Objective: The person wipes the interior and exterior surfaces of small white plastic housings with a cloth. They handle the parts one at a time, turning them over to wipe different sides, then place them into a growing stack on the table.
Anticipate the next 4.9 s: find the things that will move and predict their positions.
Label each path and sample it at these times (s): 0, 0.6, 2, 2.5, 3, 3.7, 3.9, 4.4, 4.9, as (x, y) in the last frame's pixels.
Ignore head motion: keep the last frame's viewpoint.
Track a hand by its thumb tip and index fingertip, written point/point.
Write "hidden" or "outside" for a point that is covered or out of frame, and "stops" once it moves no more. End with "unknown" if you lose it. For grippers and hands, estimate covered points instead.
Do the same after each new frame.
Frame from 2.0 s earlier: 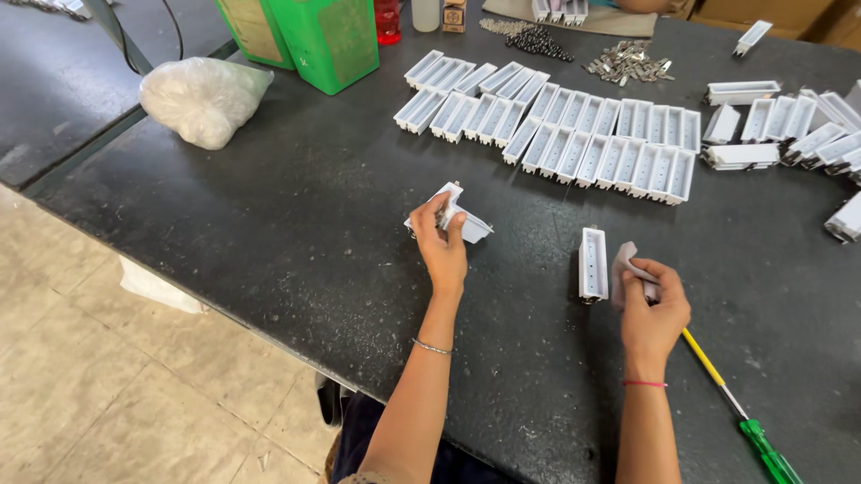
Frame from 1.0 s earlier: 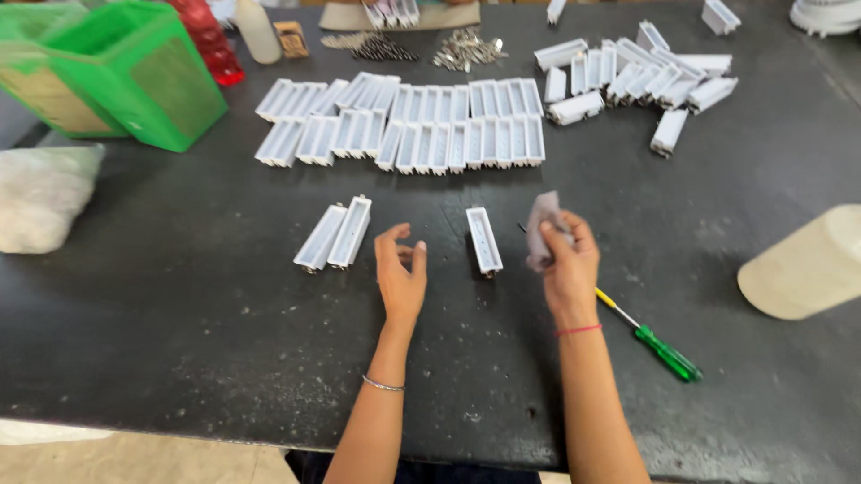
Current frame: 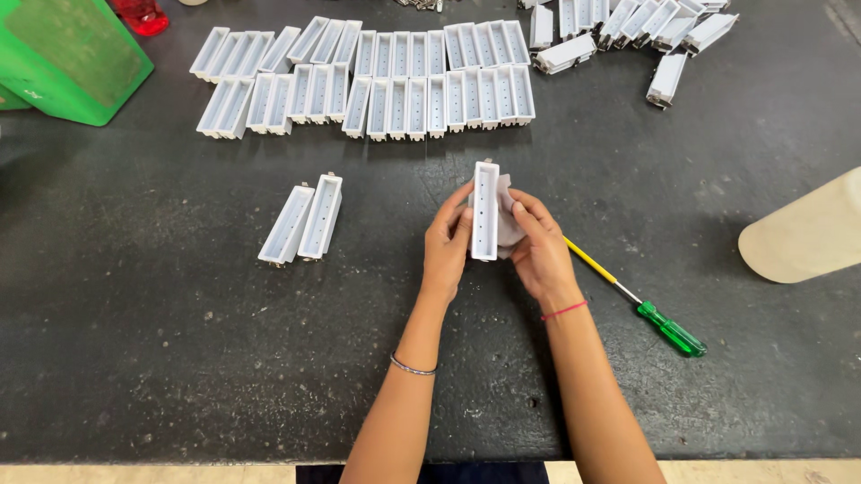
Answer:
small grey cloth: (509, 215) (511, 215) (492, 229) (485, 208) (519, 283) (471, 170) (461, 176) (450, 261) (514, 220)
white plastic housing: (486, 211) (463, 226) (477, 227) (473, 223) (460, 213) (464, 218) (475, 222) (476, 215) (469, 217)
left hand: (470, 212)/(472, 187) (448, 202)/(464, 201) (470, 199)/(477, 184) (466, 195)/(480, 180) (451, 188)/(469, 174) (458, 188)/(475, 171) (470, 191)/(482, 173) (468, 192)/(481, 173) (463, 186)/(480, 168)
right hand: (520, 206)/(507, 193) (522, 208)/(515, 191) (491, 222)/(487, 211) (488, 203)/(483, 192) (520, 270)/(516, 263) (485, 186)/(472, 164) (478, 193)/(457, 178) (478, 274)/(453, 263) (522, 218)/(512, 202)

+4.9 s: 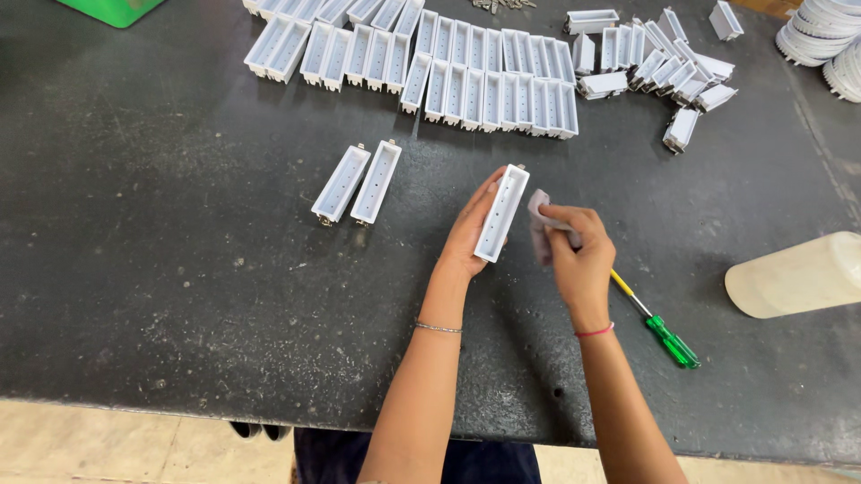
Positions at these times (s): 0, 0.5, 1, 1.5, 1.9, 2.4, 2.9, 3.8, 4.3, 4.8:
small grey cloth: (543, 225) (511, 241) (510, 252) (506, 269) (532, 174) (496, 264) (535, 227) (515, 227) stops
white plastic housing: (502, 214) (495, 210) (495, 212) (497, 212) (498, 216) (485, 210) (467, 195) (417, 198) (404, 199) (418, 204)
left hand: (493, 184)/(509, 170) (494, 186)/(492, 164) (499, 191)/(493, 166) (502, 192)/(494, 167) (498, 188)/(499, 169) (484, 185)/(482, 166) (454, 169)/(464, 152) (420, 188)/(434, 164) (413, 188)/(430, 159) (399, 178)/(434, 174)
right hand: (551, 224)/(546, 207) (532, 251)/(496, 216) (537, 263)/(499, 236) (529, 282)/(495, 261) (546, 184)/(534, 166) (509, 256)/(486, 247) (541, 223)/(532, 212) (516, 222)/(518, 208) stops

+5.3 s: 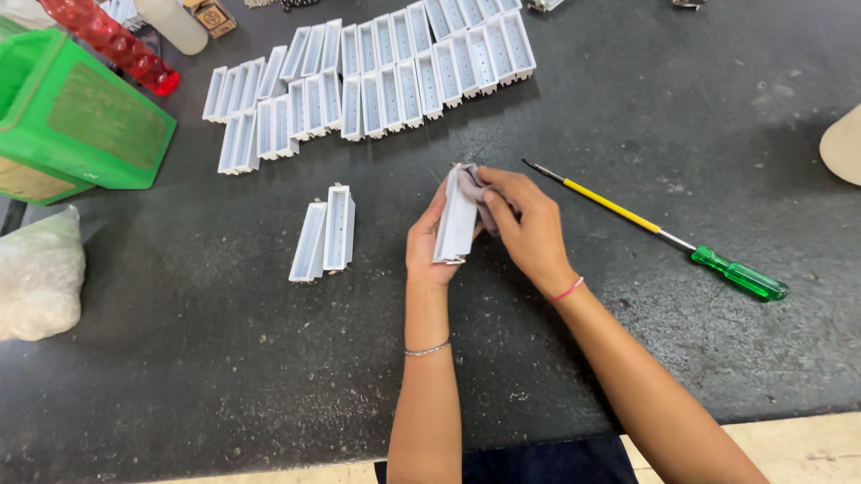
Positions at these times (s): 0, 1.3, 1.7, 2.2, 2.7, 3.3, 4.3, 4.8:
small grey cloth: (476, 191) (466, 187) (439, 280) (497, 205) (527, 182) (556, 157) (516, 175) (583, 144)
white plastic housing: (456, 216) (462, 220) (412, 210) (419, 213) (445, 215) stops
left hand: (438, 193)/(459, 170) (445, 195)/(464, 165) (391, 192)/(406, 162) (400, 194)/(411, 167) (438, 195)/(428, 174) (567, 202)/(528, 158) (522, 185)/(499, 170) (453, 226)/(383, 194)
right hand: (490, 196)/(486, 175) (482, 210)/(469, 194) (455, 278)/(437, 278) (514, 205)/(501, 197) (545, 159)/(525, 151) (583, 140)/(588, 132) (524, 179)/(504, 147) (582, 145)/(588, 113)

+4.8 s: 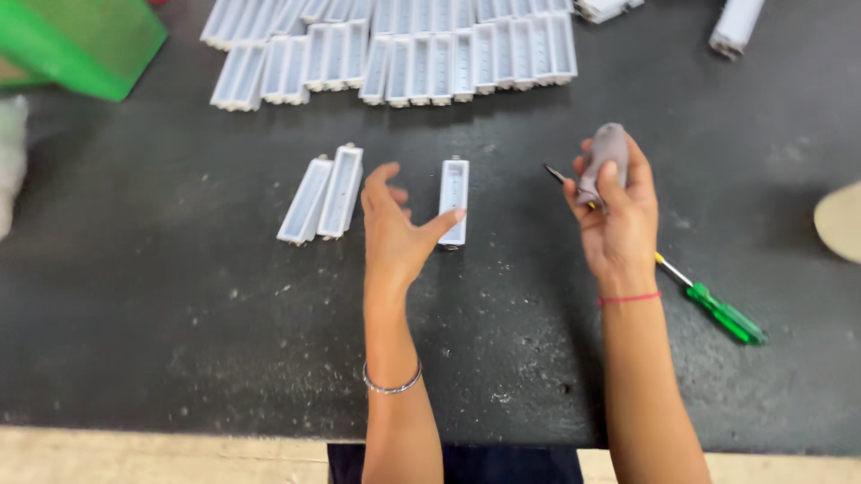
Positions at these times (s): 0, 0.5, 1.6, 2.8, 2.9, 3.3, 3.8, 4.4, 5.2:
small grey cloth: (605, 161) (586, 167) (486, 194) (518, 182) (523, 180) (509, 170) (483, 188) (468, 277) (530, 194)
white plastic housing: (453, 203) (437, 201) (427, 203) (438, 195) (446, 197) (463, 207) (465, 216) (464, 217) (447, 196)
left hand: (459, 215)/(393, 167) (428, 246)/(394, 194) (380, 182)/(370, 161) (431, 187)/(427, 183) (438, 190)/(435, 185) (457, 203)/(455, 194) (470, 208)/(462, 202) (460, 210)/(454, 206) (425, 190)/(440, 189)
right hand: (606, 162)/(616, 132) (589, 165)/(596, 137) (487, 193)/(485, 169) (514, 186)/(522, 153) (516, 185)/(525, 150) (509, 190)/(511, 160) (490, 202)/(483, 180) (483, 277)/(457, 270) (536, 195)/(528, 174)

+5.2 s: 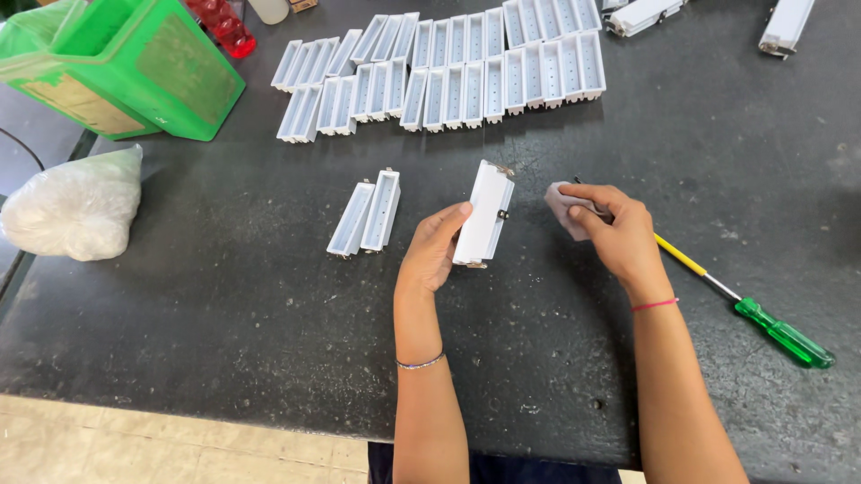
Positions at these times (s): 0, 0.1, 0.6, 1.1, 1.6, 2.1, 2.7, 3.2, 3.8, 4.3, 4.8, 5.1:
small grey cloth: (569, 210) (571, 209) (579, 208) (581, 205) (580, 208) (568, 213) (621, 163) outside (835, 77) (577, 196) (577, 200) (601, 189)
white plastic housing: (484, 214) (482, 213) (418, 204) (423, 213) (405, 204) (399, 212) stops
white plastic housing: (787, 24) (787, 24) (787, 24) (787, 24) (787, 24) (787, 24) (787, 24) (787, 24) (793, 33) (526, 172) (506, 189) (485, 196)
left hand: (464, 209)/(480, 207) (463, 207)/(478, 206) (435, 209)/(412, 198) (425, 205)/(393, 182) (409, 209)/(357, 192) (475, 194)/(445, 171) (503, 196)/(488, 178) (519, 212)/(507, 194) (481, 192)/(501, 176) (483, 183)/(509, 170) (479, 187)/(498, 180) (476, 189)/(507, 170)
right hand: (575, 211)/(566, 190) (576, 212)/(567, 189) (583, 210)/(578, 186) (585, 207)/(580, 183) (585, 209)/(578, 187) (576, 215)/(570, 193) (630, 174)/(619, 165) (830, 26)/(850, 33) (833, 48)/(829, 45) (566, 209)/(564, 208) (582, 209)/(569, 209) (605, 195)/(609, 177)

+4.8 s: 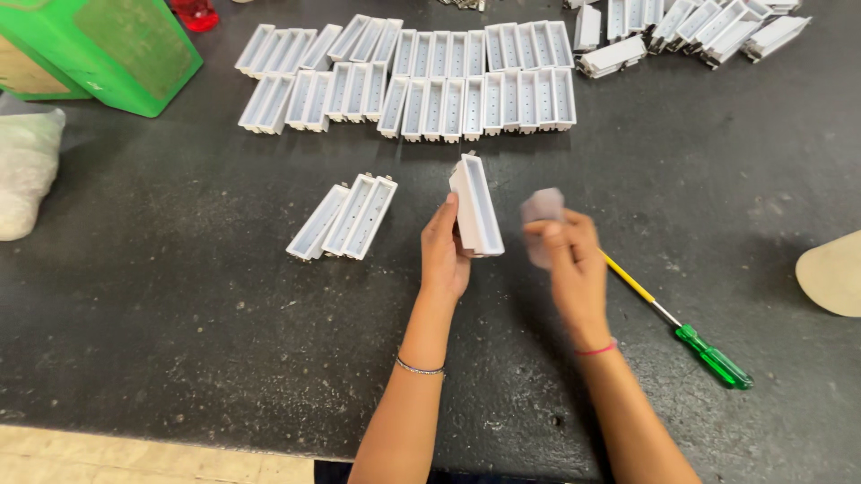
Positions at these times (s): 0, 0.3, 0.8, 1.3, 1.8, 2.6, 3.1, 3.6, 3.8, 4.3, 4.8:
small grey cloth: (542, 223) (563, 215) (565, 214) (534, 211) (474, 248) (472, 282) (508, 233) (487, 265) (498, 259) (495, 255) (491, 253)
white plastic housing: (476, 206) (457, 210) (489, 226) (512, 255) (490, 236) (462, 221) (460, 220) (477, 225) (491, 230) (487, 228) (485, 226)
left hand: (448, 200)/(466, 195) (446, 202)/(476, 186) (471, 207)/(491, 196) (503, 225)/(516, 209) (476, 215)/(489, 197) (446, 205)/(458, 186) (443, 199)/(459, 180) (455, 207)/(473, 207) (469, 209)/(486, 212) (465, 207)/(481, 209) (462, 208)/(479, 210)
right hand: (547, 232)/(534, 230) (567, 220)/(571, 204) (571, 218)/(575, 191) (549, 229)/(542, 203) (498, 264)/(481, 244) (501, 282)/(474, 273) (527, 240)/(517, 222) (484, 269)/(488, 251) (494, 265)/(501, 252) stops

